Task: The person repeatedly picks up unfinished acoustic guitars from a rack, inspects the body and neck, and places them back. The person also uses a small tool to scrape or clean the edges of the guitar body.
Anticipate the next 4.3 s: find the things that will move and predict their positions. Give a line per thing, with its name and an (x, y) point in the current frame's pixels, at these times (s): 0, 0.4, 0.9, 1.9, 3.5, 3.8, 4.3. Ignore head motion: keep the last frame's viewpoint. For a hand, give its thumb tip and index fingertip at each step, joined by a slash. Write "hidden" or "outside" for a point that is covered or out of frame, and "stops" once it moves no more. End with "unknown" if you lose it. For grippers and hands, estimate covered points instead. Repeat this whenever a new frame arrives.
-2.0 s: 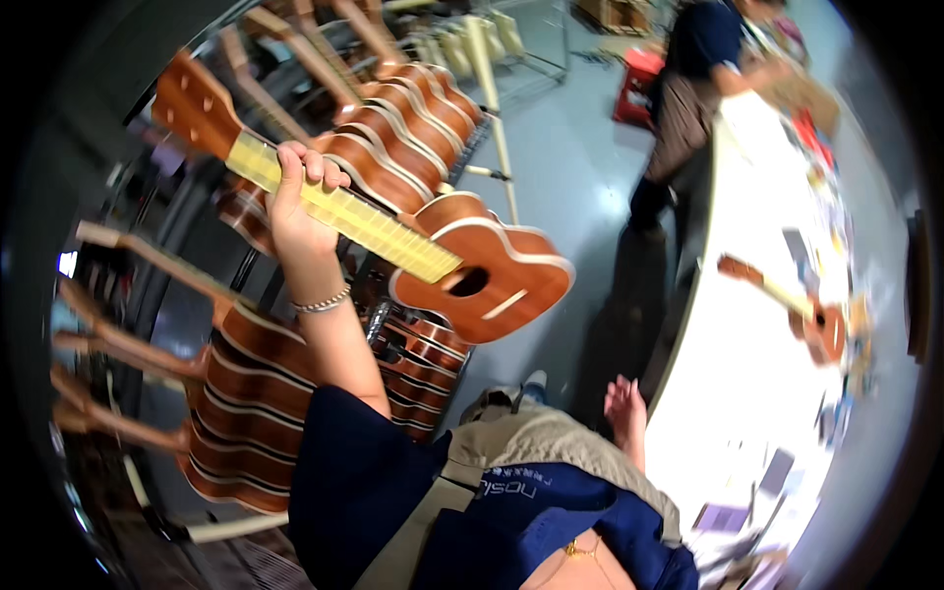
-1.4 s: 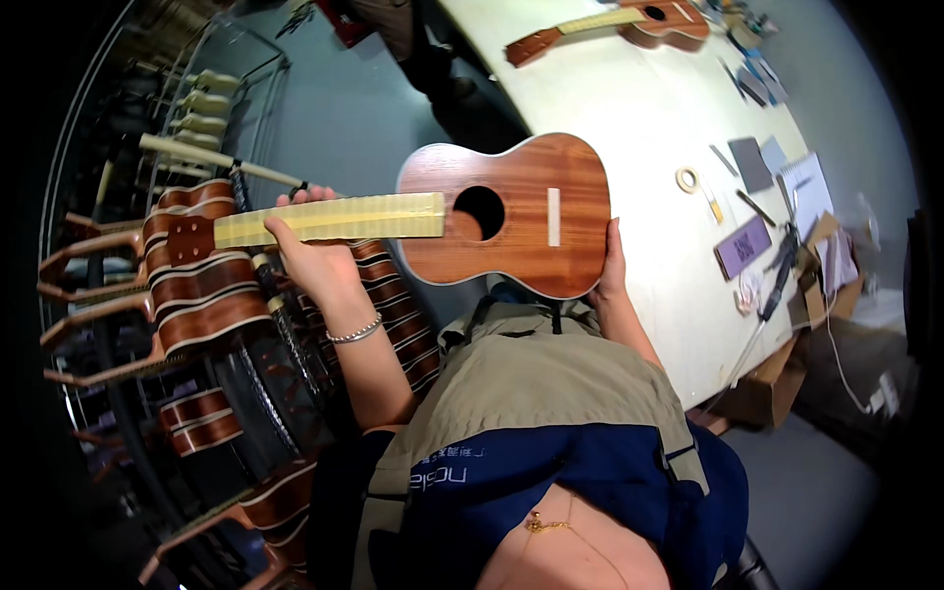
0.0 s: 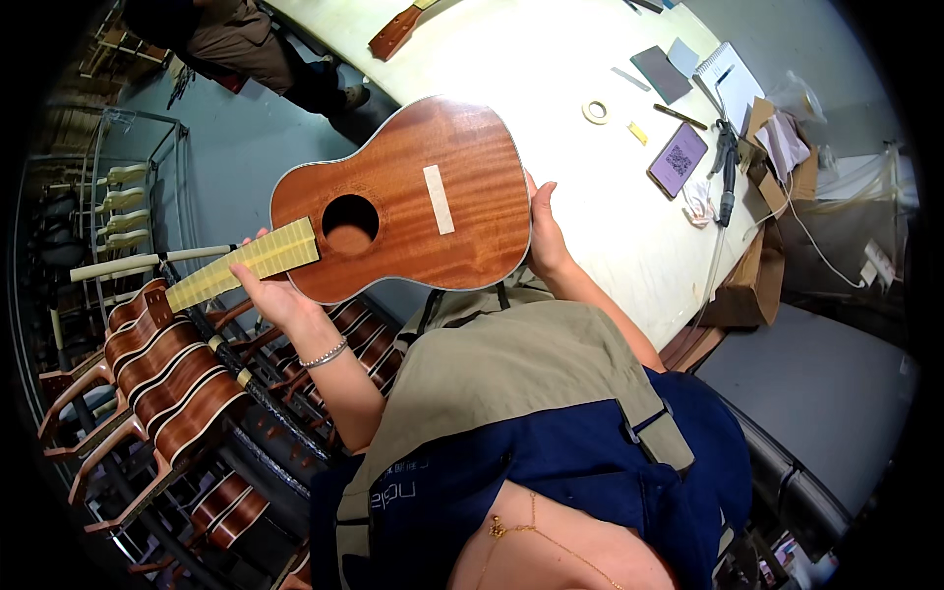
mahogany ukulele with taped fretboard: (354, 224) (378, 217) (408, 205) (399, 201) (419, 205) (423, 217) (426, 223)
small metal scraper tool: hidden hidden (707, 196) (714, 195) (577, 186) (573, 176) (571, 180)
crumpled white cloth: (698, 205) (698, 205) (698, 205) (710, 197) (725, 168) stops
left hand: (229, 268)/(247, 240) (256, 241)/(274, 219) (300, 200)/(320, 189) (296, 184)/(315, 178) (343, 182)/(354, 190) (343, 199)/(356, 206) (344, 206)/(357, 212)
right hand: (556, 179)/(503, 160) (553, 181)/(524, 174) (626, 133)/(627, 133) (719, 202)/(723, 202) (568, 192)/(567, 190) (565, 184)/(564, 180) (559, 183)/(564, 178)

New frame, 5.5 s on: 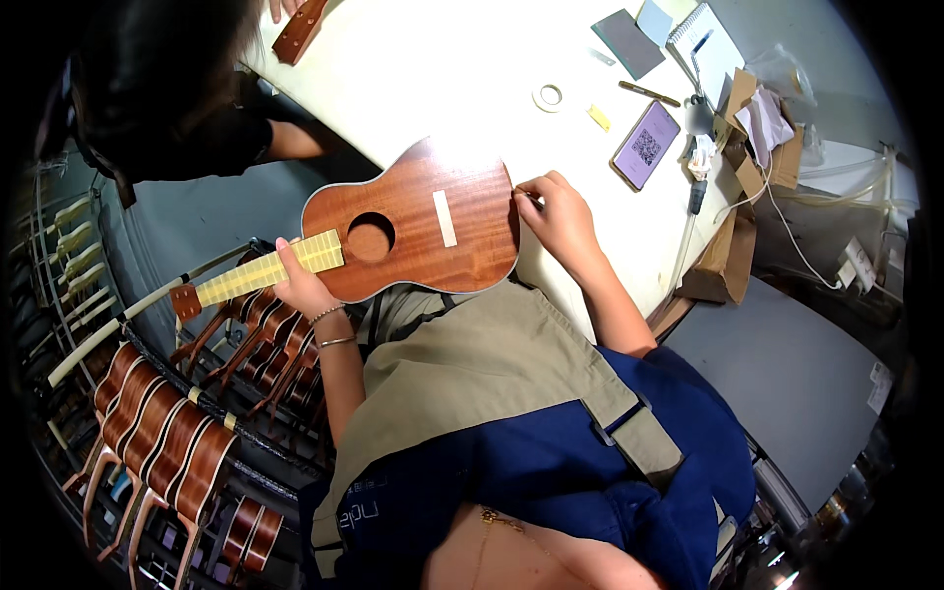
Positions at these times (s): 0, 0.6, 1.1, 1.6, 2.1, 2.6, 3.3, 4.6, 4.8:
mahogany ukulele with taped fretboard: (369, 239) (363, 239) (361, 237) (362, 239) (362, 239) (360, 235) (359, 230) (352, 225) (353, 225)
small metal scraper tool: (529, 196) (513, 177) (498, 158) (510, 168) (492, 151) (463, 139) (479, 138) (623, 83) (623, 83)
left hand: (276, 241)/(295, 239) (274, 227)/(288, 227) (271, 221)/(286, 223) (269, 220)/(286, 223) (268, 219)/(285, 222) (267, 214)/(284, 218) stops
right hand: (525, 192)/(526, 188) (504, 177)/(504, 170) (495, 165)/(499, 159) (499, 167)/(502, 162) (485, 155)/(487, 149) (470, 147)/(471, 140) (477, 145)/(477, 137) (627, 154)/(669, 171) (627, 153)/(670, 166)

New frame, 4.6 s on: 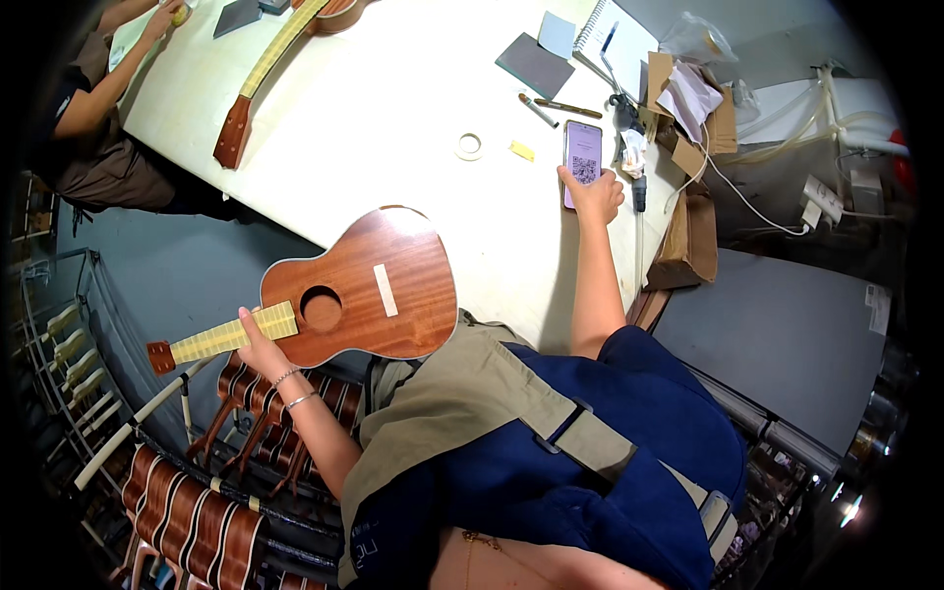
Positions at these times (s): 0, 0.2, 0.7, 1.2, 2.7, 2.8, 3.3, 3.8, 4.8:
mahogany ukulele with taped fretboard: (322, 308) (322, 308) (322, 313) (321, 315) (332, 329) stops
crumpled white cloth: (633, 152) (633, 152) (635, 144) (533, 177) (439, 258) (439, 261) (436, 247) (427, 228) (455, 237)
left hand: (241, 309)/(255, 308) (241, 312)/(255, 310) (244, 317)/(257, 315) (244, 317)/(256, 316) (251, 343)/(264, 338) stops
right hand: (561, 174)/(607, 177) (561, 174)/(606, 173) (623, 150)/(644, 145) (545, 175)/(553, 178) (429, 245)/(456, 249) (430, 250)/(457, 252) (448, 242)/(454, 247) (429, 236)/(450, 234) (458, 237)/(465, 244)

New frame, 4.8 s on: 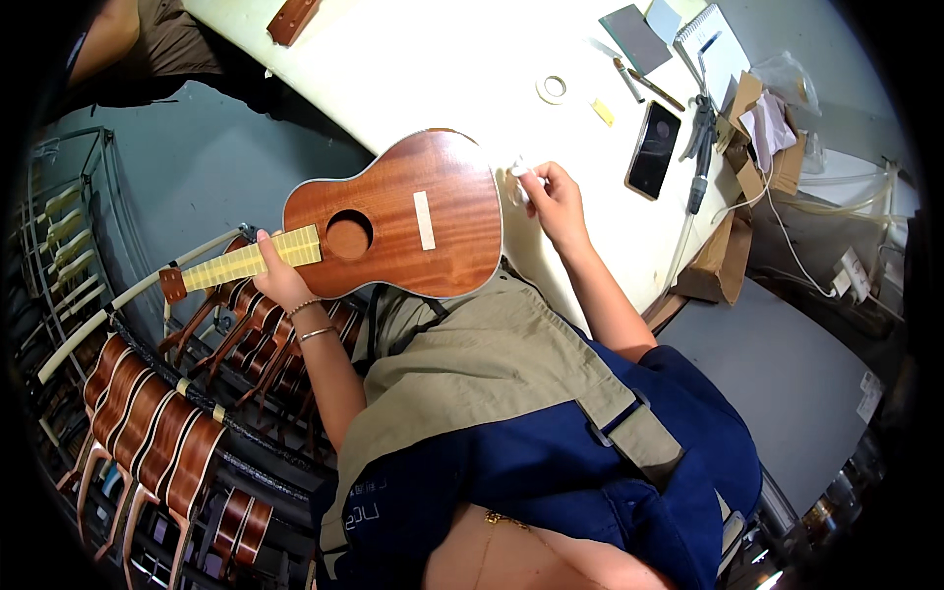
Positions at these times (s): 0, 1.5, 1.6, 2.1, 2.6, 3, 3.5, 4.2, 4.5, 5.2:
crumpled white cloth: (521, 176) (443, 113) (402, 114) (479, 127) (437, 111) (432, 110) (474, 116) (495, 152) (501, 161) (543, 197)
left hand: (259, 234)/(272, 232) (252, 213)/(266, 218) (252, 211)/(267, 216) (252, 209)/(268, 213) (254, 214)/(268, 216) (257, 213)/(273, 218) (258, 214)/(274, 217) (253, 215)/(269, 216) stops
right hand: (517, 177)/(521, 186) (445, 135)/(467, 129) (410, 123)/(430, 116) (478, 143)/(493, 141) (435, 130)/(463, 118) (425, 130)/(461, 124) (464, 131)/(492, 140) (505, 155)/(496, 142) (507, 164)/(499, 154) (536, 216)/(528, 206)

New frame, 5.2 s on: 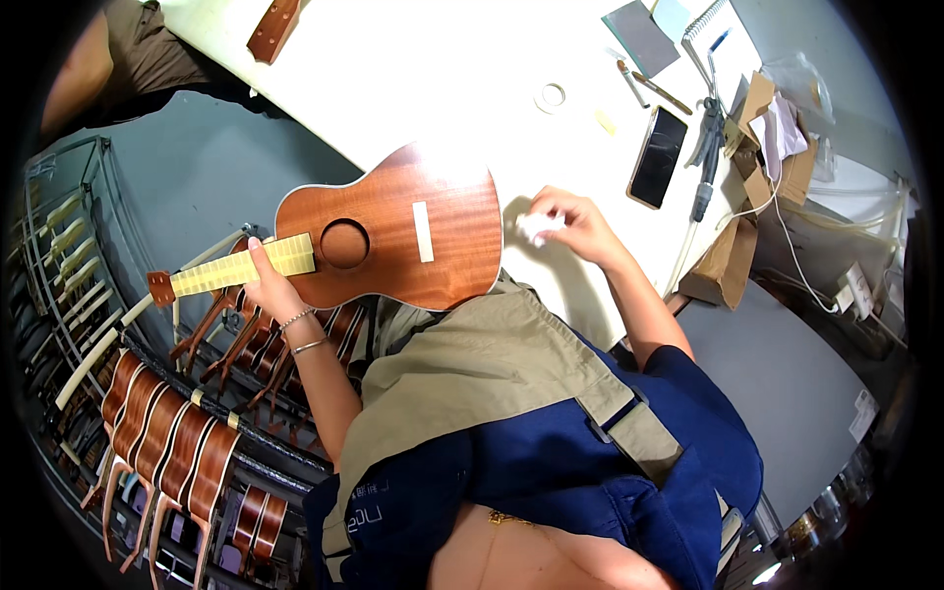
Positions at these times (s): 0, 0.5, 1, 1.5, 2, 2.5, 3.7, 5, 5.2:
mahogany ukulele with taped fretboard: (344, 243) (344, 244) (349, 245) (327, 255) (341, 290) (366, 302) (349, 315) (353, 309) (372, 295)
crumpled white cloth: (538, 226) (480, 182) (587, 107) (596, 34) stops
left hand: (251, 241)/(264, 240) (250, 241)/(263, 240) (237, 272)/(257, 254) (225, 297)/(239, 269) (226, 360)/(232, 316) (272, 415)/(251, 358) (237, 345)/(249, 317) (232, 347)/(246, 320) (261, 284)/(279, 263)
right hand: (533, 235)/(525, 227) (496, 186)/(483, 180) (577, 142)/(582, 121) (551, 185)/(479, 158) (578, 213)/(508, 172) (559, 226)/(524, 189) (507, 301)/(552, 223) (492, 291)/(504, 228) (478, 349)/(510, 264)

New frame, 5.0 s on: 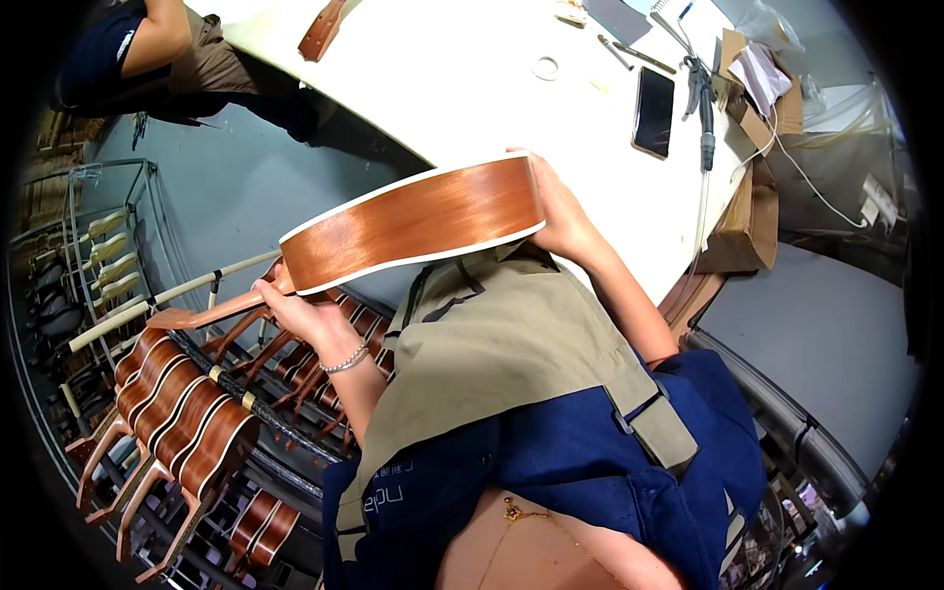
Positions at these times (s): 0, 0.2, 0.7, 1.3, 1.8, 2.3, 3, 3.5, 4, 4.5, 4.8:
mahogany ukulele with taped fretboard: (376, 236) (395, 228) (382, 231) (383, 214) (374, 202) (376, 180) (381, 178) (370, 182) (364, 207) (373, 183) (361, 189)
left hand: (255, 282)/(274, 263) (294, 243)/(313, 227) (347, 247)/(362, 232) (271, 217)/(264, 208) (298, 183)/(273, 168) (292, 196)/(292, 162) (268, 214)/(292, 198) (271, 201)/(289, 175) (270, 237)/(279, 189) (227, 239)/(236, 181) (210, 249)/(237, 192)
right hand: (510, 219)/(511, 150) (494, 252)/(510, 143) (473, 263)/(454, 186) (508, 212)/(538, 107) (535, 185)/(529, 97) (533, 167)/(553, 86) (586, 140)/(526, 122) (586, 148)/(549, 135) (563, 190)/(565, 154) (596, 132)/(557, 124) (577, 140)/(534, 151)

